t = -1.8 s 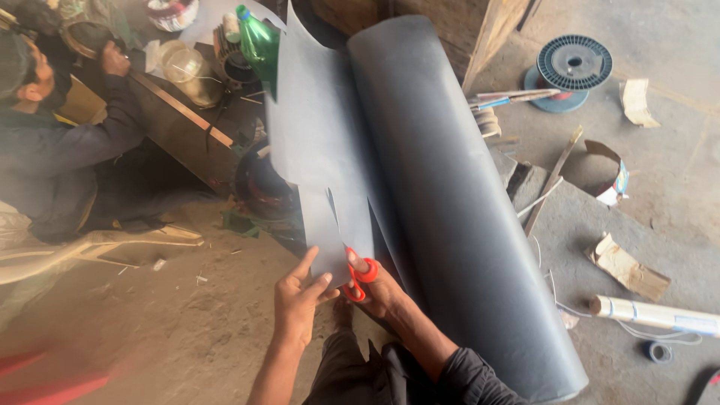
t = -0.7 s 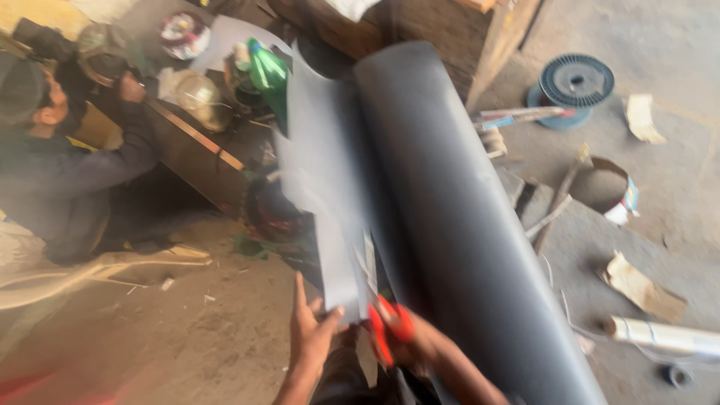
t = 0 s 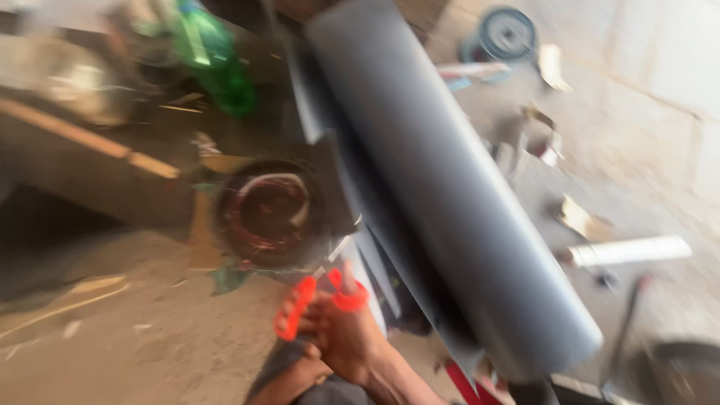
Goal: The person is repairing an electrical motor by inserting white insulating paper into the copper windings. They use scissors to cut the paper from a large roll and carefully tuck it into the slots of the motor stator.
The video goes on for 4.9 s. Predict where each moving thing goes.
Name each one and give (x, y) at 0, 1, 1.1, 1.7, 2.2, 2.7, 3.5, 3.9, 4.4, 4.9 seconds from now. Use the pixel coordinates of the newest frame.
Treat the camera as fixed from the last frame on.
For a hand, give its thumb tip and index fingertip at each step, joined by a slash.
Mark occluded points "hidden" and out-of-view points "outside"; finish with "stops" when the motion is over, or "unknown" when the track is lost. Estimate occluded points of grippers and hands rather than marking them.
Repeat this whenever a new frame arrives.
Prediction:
orange-handled scissors: (322, 279) (310, 265) (313, 266) (347, 302) (324, 313) (316, 300) (312, 297) (322, 290) (380, 247) (397, 301)
large grey paper roll: (444, 191) (432, 195) (435, 195) (448, 207) (453, 228) (450, 214) (425, 210) (442, 184) stops
left hand: (338, 331)/(325, 319) (365, 355)/(350, 339) (370, 354)/(358, 340) (295, 341)/(302, 334) (255, 232)/(272, 216) (308, 226)/(312, 217) (294, 256)/(302, 221) (279, 284)/(307, 283) (360, 301)/(372, 257) (326, 292)/(347, 263)
right hand: (356, 267)/(299, 306) (328, 249)/(269, 267) (333, 250)/(271, 268) (363, 302)/(307, 324) (320, 307)/(275, 325) (311, 287)/(274, 308) (304, 284)/(277, 311) (312, 279)/(289, 315) (380, 242)/(362, 258) (369, 302)/(400, 294)

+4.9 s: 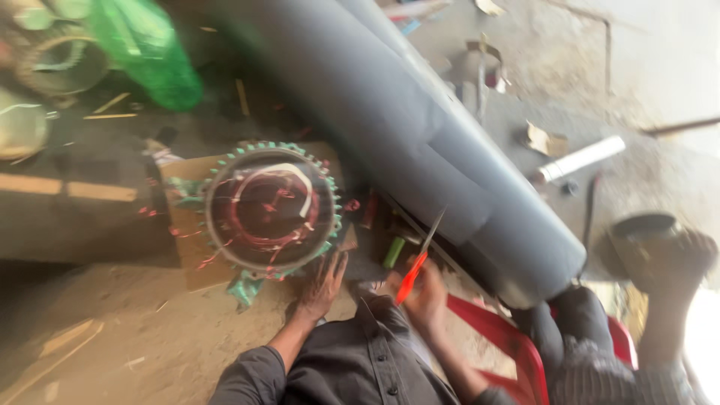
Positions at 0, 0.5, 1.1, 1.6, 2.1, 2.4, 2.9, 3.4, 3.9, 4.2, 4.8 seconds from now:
orange-handled scissors: (420, 259) (369, 219) (340, 207) stops
dark grey paper strip: hidden hidden (366, 244) (247, 152) (255, 156) (295, 160) (307, 169) (300, 168) (289, 166) (288, 174) (267, 162)
left hand: (341, 270)/(356, 236) (299, 343)/(300, 329) (309, 282)/(302, 271) (213, 176)/(213, 161) (243, 167)/(242, 166) (262, 168)/(263, 172) (268, 164)/(277, 164) (281, 159)/(282, 161) (252, 167)/(263, 169) (252, 174)/(256, 179) (242, 183)/(240, 186)
right hand: (390, 267)/(414, 251) (361, 230)/(378, 222) (369, 259)/(362, 234) (295, 144)/(280, 137) (278, 163)/(269, 159) (323, 179)/(324, 173) (330, 193)/(329, 187) (303, 173)/(300, 174) (310, 178)/(308, 173) (317, 190)/(313, 183) (287, 163)/(278, 157)

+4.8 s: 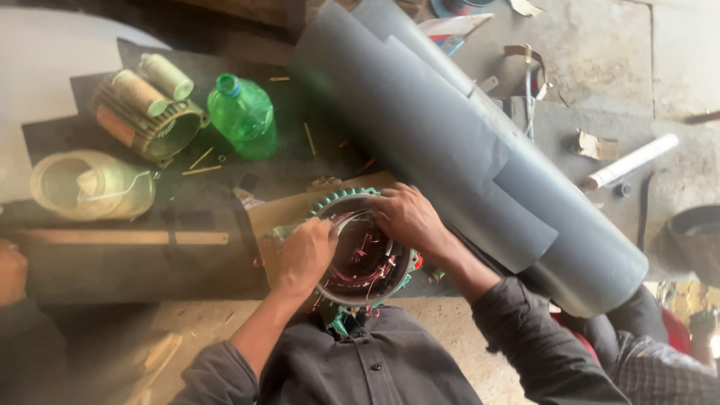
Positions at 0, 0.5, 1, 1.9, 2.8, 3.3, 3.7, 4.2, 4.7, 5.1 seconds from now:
dark grey paper strip: (354, 210) (328, 226) (359, 210) (379, 213) (357, 216) (355, 219) (339, 226) (333, 224) (357, 204) (360, 205)
left hand: (332, 231)/(330, 232) (320, 240)/(320, 235) (345, 215)/(342, 223) (359, 205)/(358, 208) (337, 225)/(334, 230) (331, 233)/(332, 238) (332, 242)/(329, 240) (332, 236)/(330, 234) (340, 217)/(342, 220) (343, 213)/(345, 217)
right hand: (375, 213)/(365, 207) (359, 217)/(333, 222) (373, 208)/(362, 206) (397, 230)/(394, 225) (383, 213)/(376, 212) (380, 212)/(376, 212) (369, 220)/(344, 215) (358, 220)/(340, 212) (368, 199)/(366, 200) (376, 206)/(367, 203)

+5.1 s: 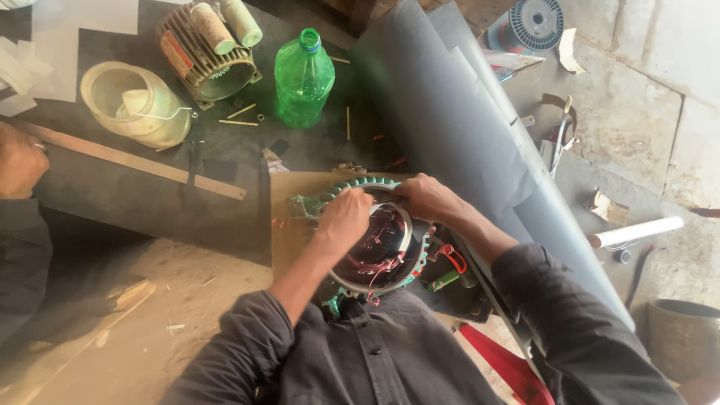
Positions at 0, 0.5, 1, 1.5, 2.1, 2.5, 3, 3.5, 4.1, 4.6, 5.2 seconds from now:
dark grey paper strip: (385, 198) (396, 205) (392, 204) (387, 200) (377, 203) (370, 202) (357, 207) (352, 205) (386, 196) (388, 198) (395, 202)
left hand: (369, 201)/(369, 205) (376, 199)/(371, 205) (378, 205)/(370, 210) (366, 204)/(364, 209) (357, 213)/(356, 213) (353, 216)/(353, 216) (355, 216)/(350, 213) (352, 221)/(352, 215) (376, 197)/(373, 200) (379, 197)/(370, 201) (383, 201)/(380, 204)
right hand: (399, 204)/(390, 199) (410, 217)/(411, 216) (405, 224)/(406, 225) (400, 215)/(401, 217) (395, 210)/(396, 209) (386, 203)/(377, 198) (364, 210)/(350, 207) (368, 210)/(352, 206) (398, 204)/(391, 200) (399, 215)/(400, 212) (396, 228)/(404, 231)

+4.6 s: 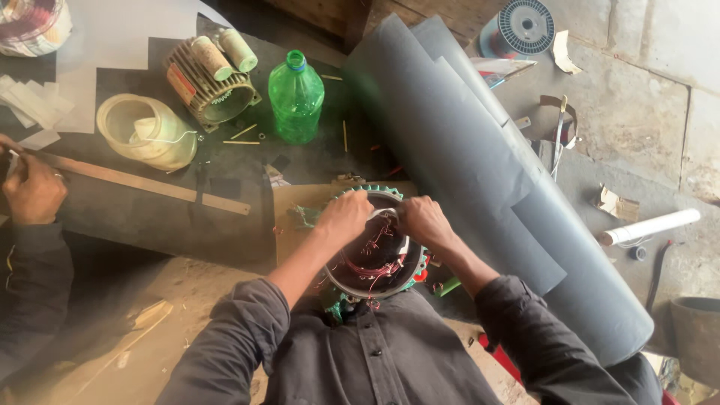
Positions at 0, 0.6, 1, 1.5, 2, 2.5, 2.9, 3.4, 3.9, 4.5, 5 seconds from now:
dark grey paper strip: (385, 204) (392, 208) (400, 213) (390, 206) (392, 203) (394, 206) (403, 219) (411, 226) (382, 209) (388, 211) (381, 210)
white insulating paper piece: (390, 215) (392, 219) (396, 226) (392, 216) (395, 213) (400, 220) (512, 218) (583, 214) (529, 249) (431, 220) (430, 248)
left hand: (375, 203)/(367, 208) (379, 207)/(377, 210) (390, 210)/(383, 214) (372, 210)/(374, 210) (383, 209)/(385, 206) (392, 207)/(380, 202) (391, 213)/(403, 211) (409, 223)/(410, 219) (351, 222)/(356, 213) (355, 224)/(371, 203) (354, 216)/(359, 203)
right hand: (397, 220)/(398, 217) (395, 233)/(404, 236) (400, 235)/(402, 237) (399, 230)/(405, 235) (405, 229)/(413, 240) (403, 231)/(417, 230) (526, 245)/(527, 256) (560, 216)/(551, 226) (534, 281)/(525, 286) (445, 237)/(448, 239) (444, 271)/(447, 262)

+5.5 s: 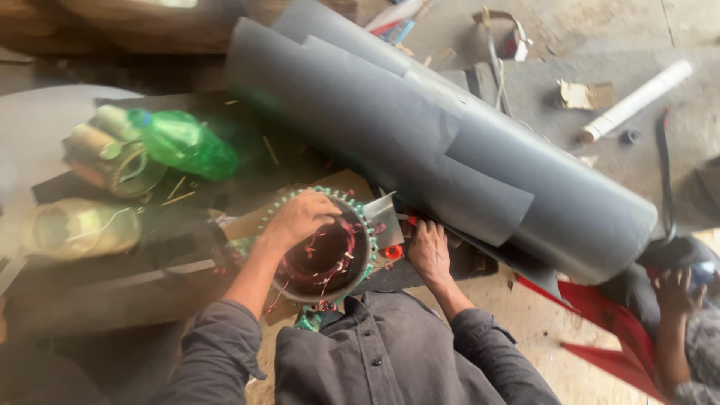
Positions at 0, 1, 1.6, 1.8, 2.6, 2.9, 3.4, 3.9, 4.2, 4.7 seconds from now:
orange-handled scissors: (405, 227) (442, 256) (473, 313) (453, 335) (372, 292) (370, 282) (378, 282) (380, 267) (384, 262) (382, 246)
dark grey paper strip: (349, 216) (305, 245) stops
left hand: (335, 223)/(339, 214) (340, 236)/(342, 227) (404, 307)/(408, 249) (370, 276)/(368, 234) (336, 265)/(332, 236) (337, 262)/(333, 239) (333, 261)/(326, 251) (332, 256)/(327, 247) (334, 251)/(326, 248) (331, 243)/(322, 250)
right hand: (409, 231)/(413, 213) (460, 273)/(461, 269) (485, 353)/(466, 319) (435, 358)/(434, 330) (357, 314)/(384, 326) (364, 315)/(383, 314) (375, 295)/(391, 311) (383, 285)/(398, 294) (378, 284)/(403, 286) (385, 269)/(407, 269)

